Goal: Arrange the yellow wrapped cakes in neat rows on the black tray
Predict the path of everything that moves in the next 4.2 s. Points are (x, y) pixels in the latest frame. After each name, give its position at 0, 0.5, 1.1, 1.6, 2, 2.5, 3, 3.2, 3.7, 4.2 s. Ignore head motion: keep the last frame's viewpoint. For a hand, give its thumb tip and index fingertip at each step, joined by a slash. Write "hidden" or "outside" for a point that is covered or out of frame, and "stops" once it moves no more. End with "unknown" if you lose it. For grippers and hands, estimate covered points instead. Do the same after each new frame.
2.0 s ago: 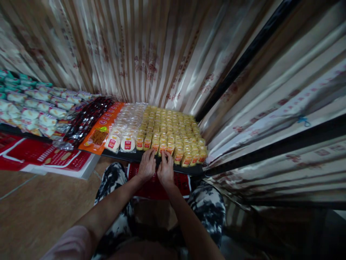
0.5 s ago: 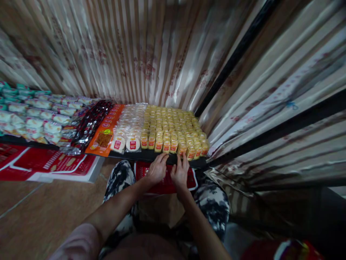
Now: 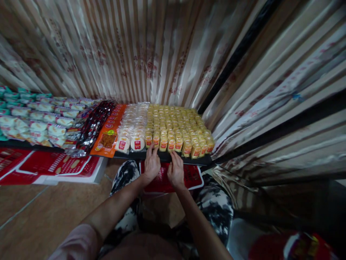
left hand: (156, 157)/(160, 147) (152, 153)/(154, 143) (150, 151)/(151, 139) (154, 157)/(158, 146) (160, 159)/(165, 150) (168, 161)/(172, 153) (185, 162)/(191, 153) (185, 161)/(191, 153) (184, 160)/(191, 153) (172, 160)/(178, 154)
right hand: (173, 164)/(171, 152) (165, 158)/(164, 145) (166, 158)/(164, 146) (168, 160)/(166, 149) (170, 159)/(169, 146) (175, 160)/(173, 149) (196, 157)/(203, 152) (194, 154)/(203, 151) (195, 154)/(206, 149) (184, 157)/(191, 152)

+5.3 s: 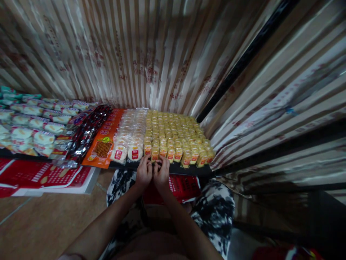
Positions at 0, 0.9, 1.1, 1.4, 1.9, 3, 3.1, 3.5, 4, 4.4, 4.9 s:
left hand: (149, 163)/(152, 156) (151, 166)/(156, 157) (152, 167)/(156, 157) (152, 167)/(157, 157) (152, 168)/(157, 159) (153, 168)/(158, 160) (153, 168)/(158, 160) (154, 169)/(159, 162) (153, 170)/(159, 163) (154, 168)/(160, 160) (151, 169)/(157, 161)
right hand: (158, 164)/(159, 156) (165, 169)/(163, 156) (169, 170)/(168, 156) (171, 171)/(170, 158) (185, 173)/(184, 161) (187, 175)/(186, 162) (187, 174)/(186, 162) (188, 176)/(188, 163) (199, 172)/(199, 163) (200, 167)/(204, 160) (200, 170)/(204, 162)

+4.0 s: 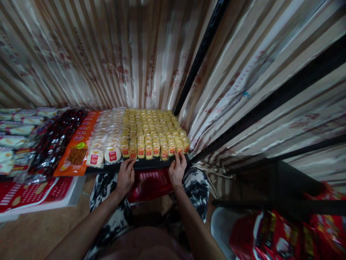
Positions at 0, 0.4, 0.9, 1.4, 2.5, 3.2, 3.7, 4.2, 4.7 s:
left hand: (131, 168)/(137, 160) (133, 166)/(138, 157) (129, 167)/(135, 158) (123, 165)/(124, 154) (126, 150)/(121, 140) (132, 151)/(125, 140) (139, 151)/(131, 140) (139, 151)/(129, 140) (148, 170)/(153, 163)
right hand: (176, 162)/(176, 153) (177, 157)/(180, 150) (176, 160)/(179, 151) (140, 168)/(133, 160) (134, 153)/(133, 143) (149, 159)/(152, 148) (149, 162)/(150, 151) (159, 162)/(159, 152) (168, 162)/(170, 152)

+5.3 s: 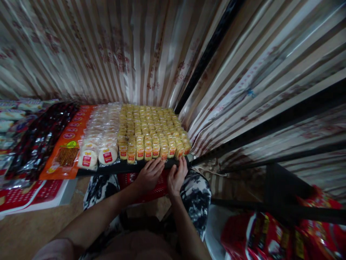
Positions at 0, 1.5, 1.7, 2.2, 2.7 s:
left hand: (158, 174)/(164, 166) (161, 169)/(166, 162) (161, 170)/(167, 161) (139, 169)/(143, 161) (131, 168)/(136, 158)
right hand: (175, 166)/(179, 157) (177, 161)/(178, 154) (169, 164)/(167, 156) (165, 165)/(163, 156) (158, 169)/(157, 160)

